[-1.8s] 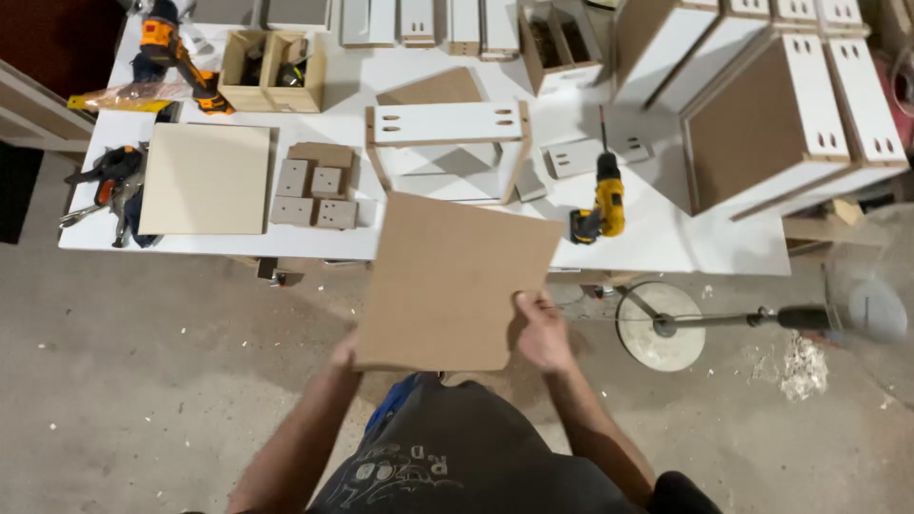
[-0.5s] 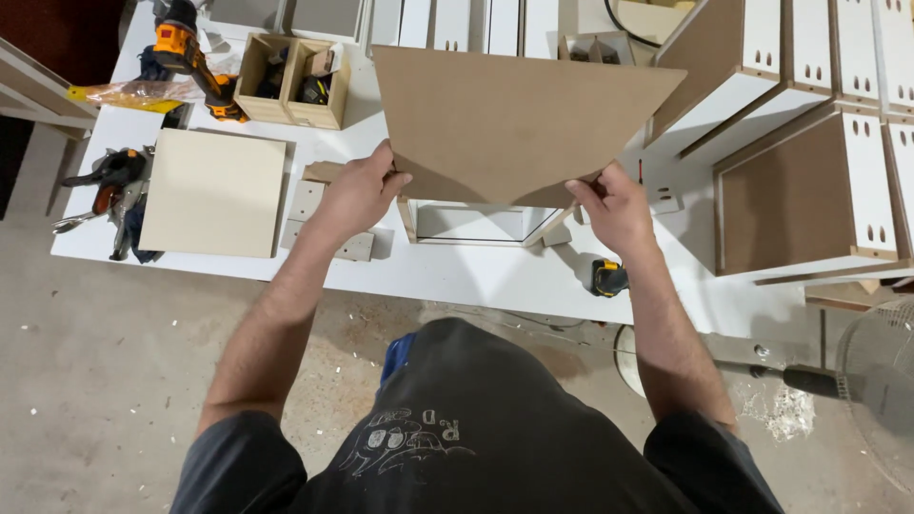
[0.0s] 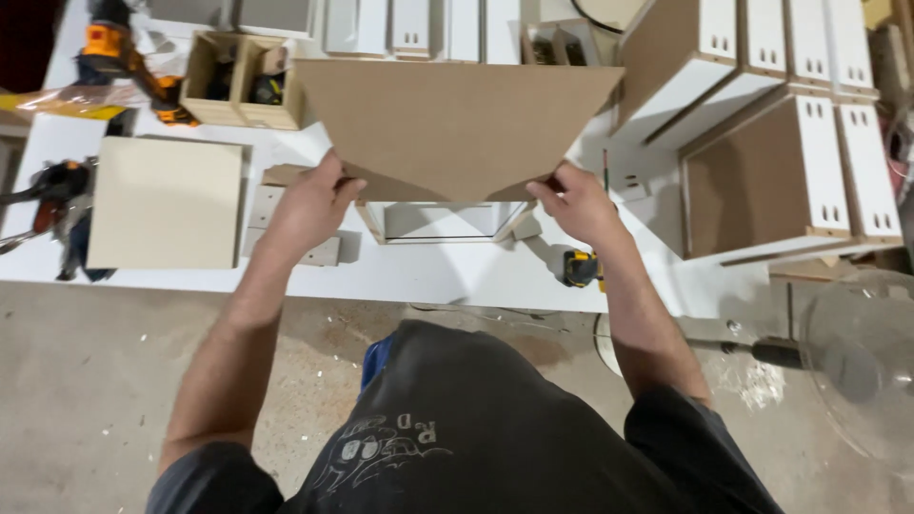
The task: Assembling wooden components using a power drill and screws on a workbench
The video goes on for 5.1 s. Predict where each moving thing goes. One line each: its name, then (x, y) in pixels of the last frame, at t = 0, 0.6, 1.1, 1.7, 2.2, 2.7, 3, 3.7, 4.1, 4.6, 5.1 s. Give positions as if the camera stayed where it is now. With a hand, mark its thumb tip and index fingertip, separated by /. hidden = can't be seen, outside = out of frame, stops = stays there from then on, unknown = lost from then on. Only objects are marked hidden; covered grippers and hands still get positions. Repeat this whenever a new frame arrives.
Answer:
thin brown fiberboard panel: (454, 128) (454, 132) (446, 163) (447, 181) (447, 187) (446, 188) (446, 188) (444, 196) (444, 204) (439, 205) (444, 211)
white drawer frame with pocket holes: (446, 220) (446, 220) (446, 220) (446, 220) (446, 220) (446, 220) (446, 220) (446, 220) (446, 220) (446, 220) (442, 171)
left hand: (361, 183)/(348, 168) (360, 184)/(347, 173) (362, 198)/(356, 183) (367, 193)/(354, 193) (371, 194)/(356, 194) (368, 188)/(349, 199) (366, 189)/(346, 201) (366, 192)/(347, 194) (370, 200)/(363, 182) (374, 200)/(364, 187) (372, 203)/(366, 197)
right hand: (534, 185)/(539, 182) (530, 191)/(535, 191) (524, 199)/(524, 190) (527, 195)/(530, 185) (526, 193)/(533, 192) (526, 189)/(530, 194) (544, 190)/(548, 187) (531, 187)/(533, 174) (524, 200)/(527, 184) (519, 195)/(528, 184) (513, 200)/(521, 192)

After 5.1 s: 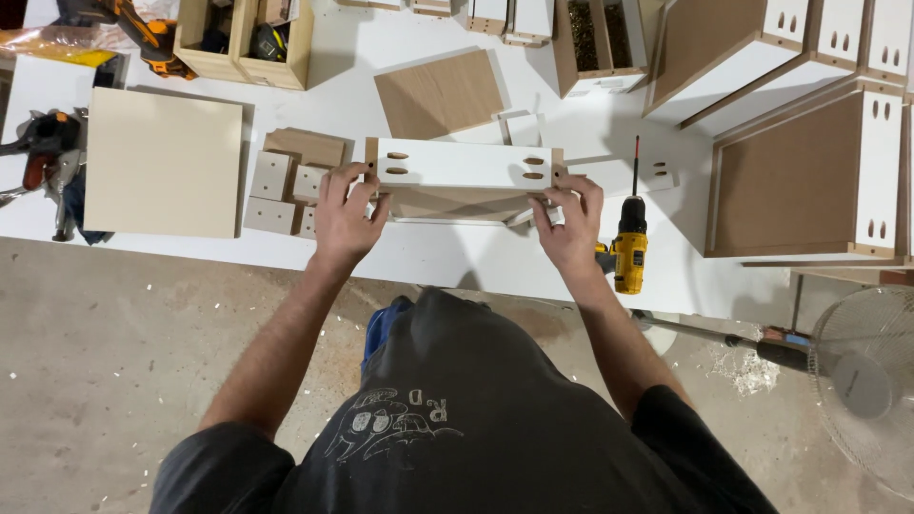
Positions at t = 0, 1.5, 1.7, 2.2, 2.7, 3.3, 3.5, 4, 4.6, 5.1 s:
thin brown fiberboard panel: (460, 203) (464, 205) (462, 207) (460, 207) (458, 205) (458, 205) (460, 205) (466, 207) (476, 216) (462, 211)
white drawer frame with pocket holes: (463, 168) (467, 168) (463, 171) (462, 173) (460, 171) (461, 173) (462, 172) (472, 179) (480, 190) (466, 186)
left hand: (382, 189)/(376, 184) (425, 199)/(366, 155) (421, 200)/(356, 147) (415, 201)/(357, 141) (421, 202)/(373, 141) (420, 198)/(366, 135) (426, 202)/(368, 138) (424, 212)/(394, 156) (421, 205)/(393, 161) (418, 208)/(402, 174)
right hand: (535, 195)/(546, 189) (521, 206)/(569, 144) (522, 208)/(563, 141) (510, 212)/(558, 142) (516, 209)/(562, 143) (512, 211)/(557, 138) (515, 211)/(560, 138) (502, 221)/(521, 190) (501, 220)/(512, 197) (503, 222)/(518, 199)

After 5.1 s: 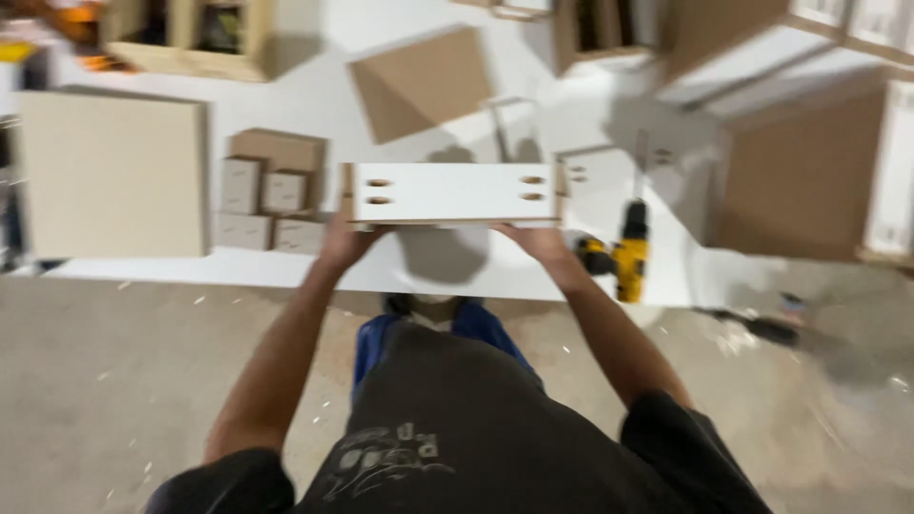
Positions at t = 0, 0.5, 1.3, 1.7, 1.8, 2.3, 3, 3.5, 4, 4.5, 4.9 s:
thin brown fiberboard panel: (450, 223) (447, 222) (444, 214) (432, 234) (426, 245) (837, 245) (762, 178) (745, 165) (739, 163) (746, 172) (746, 172)
white drawer frame with pocket holes: (453, 193) (451, 194) (446, 185) (441, 209) (436, 222) outside (876, 172) (831, 150) (825, 152) (805, 170) (805, 170)
left hand: (402, 226)/(382, 190) (384, 220)/(339, 165) (377, 220)/(357, 184) (399, 251)/(354, 186) (399, 256)/(347, 174) (443, 237)/(438, 208) (594, 211)/(602, 176) (557, 196)/(564, 173) (563, 197)/(567, 175) (497, 230)/(490, 249) (565, 328)/(541, 255)
right hand: (494, 228)/(509, 202) (527, 215)/(564, 164) (535, 215)/(576, 166) (485, 270)/(492, 183) (485, 289)/(504, 203) outside (813, 204)/(882, 209) (807, 182)/(858, 191) (803, 185)/(872, 177) (712, 248)/(674, 271) (532, 229)/(480, 246)

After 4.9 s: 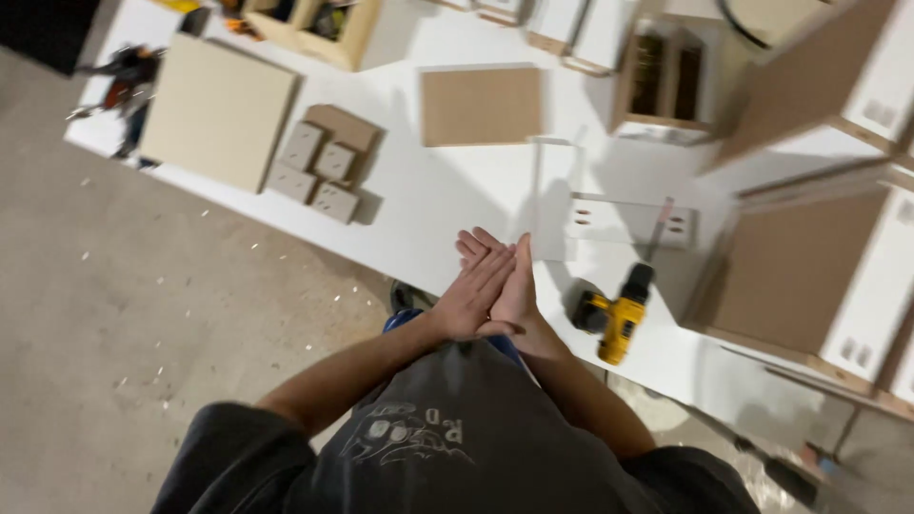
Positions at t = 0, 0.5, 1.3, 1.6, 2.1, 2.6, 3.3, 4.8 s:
wooden corner jig with four blocks: (326, 163) (326, 163) (366, 207) (415, 224) (436, 218) (447, 219) (442, 214) (435, 206)
narrow white drawer board: hidden hidden hidden hidden hidden hidden outside (448, 140)
left hand: (513, 341)/(514, 262) (331, 225)/(327, 222) (350, 211)/(320, 175) (390, 227)/(371, 194) (353, 209)/(348, 194) (337, 137)/(331, 131) (546, 19)/(526, 25) (411, 247)/(401, 210)
right hand: (517, 239)/(465, 240) (403, 253)/(408, 261) (385, 251)/(410, 249) (440, 258)/(458, 256) (465, 248)/(479, 247) (468, 255)/(478, 260) (470, 241)/(483, 239) (401, 169)/(440, 144)

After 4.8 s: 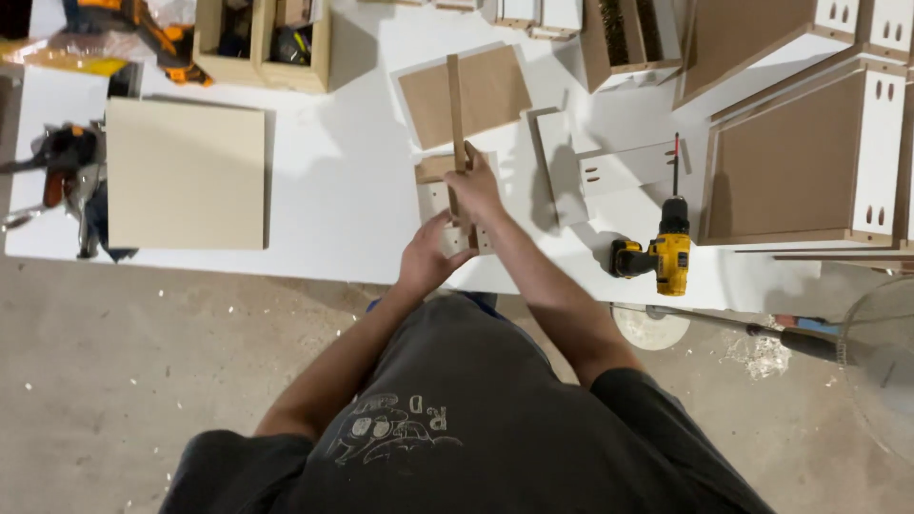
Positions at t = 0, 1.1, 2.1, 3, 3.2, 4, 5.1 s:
narrow white drawer board: outside outside outside outside outside outside (524, 187)
left hand: (472, 249)/(450, 217) (448, 259)/(437, 218) (444, 258)/(437, 220) (415, 258)/(405, 247) (412, 270)/(403, 259) (401, 241)/(390, 230) (486, 227)/(487, 207)
right hand: (443, 176)/(467, 141) (437, 163)/(448, 139) (449, 153)/(473, 143) (491, 65)/(498, 61) (457, 18)/(477, 2) (503, 18)/(501, 30) (559, 222)/(609, 188)

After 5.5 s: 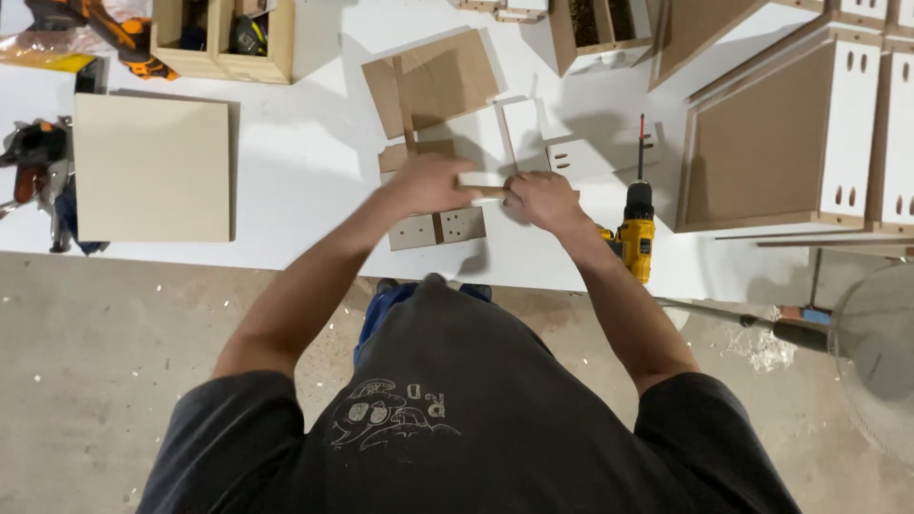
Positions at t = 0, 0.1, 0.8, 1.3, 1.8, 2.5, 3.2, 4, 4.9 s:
small screws: hidden hidden hidden hidden hidden hidden hidden (585, 9) (526, 239)
left hand: (480, 193)/(469, 174) (432, 182)/(419, 172) (418, 250)/(403, 215) (414, 254)/(405, 213) (416, 252)/(408, 211) (404, 247)/(396, 217) (422, 193)/(423, 187) (450, 196)/(448, 187) (439, 281)/(440, 277)
right hand: (508, 200)/(513, 190) (506, 202)/(514, 194) (492, 204)/(487, 191) (458, 212)/(458, 198) (457, 212)/(455, 200) (451, 198)/(458, 172) (587, 32)/(573, 28) (584, 11)/(580, 17) (524, 244)/(524, 246)

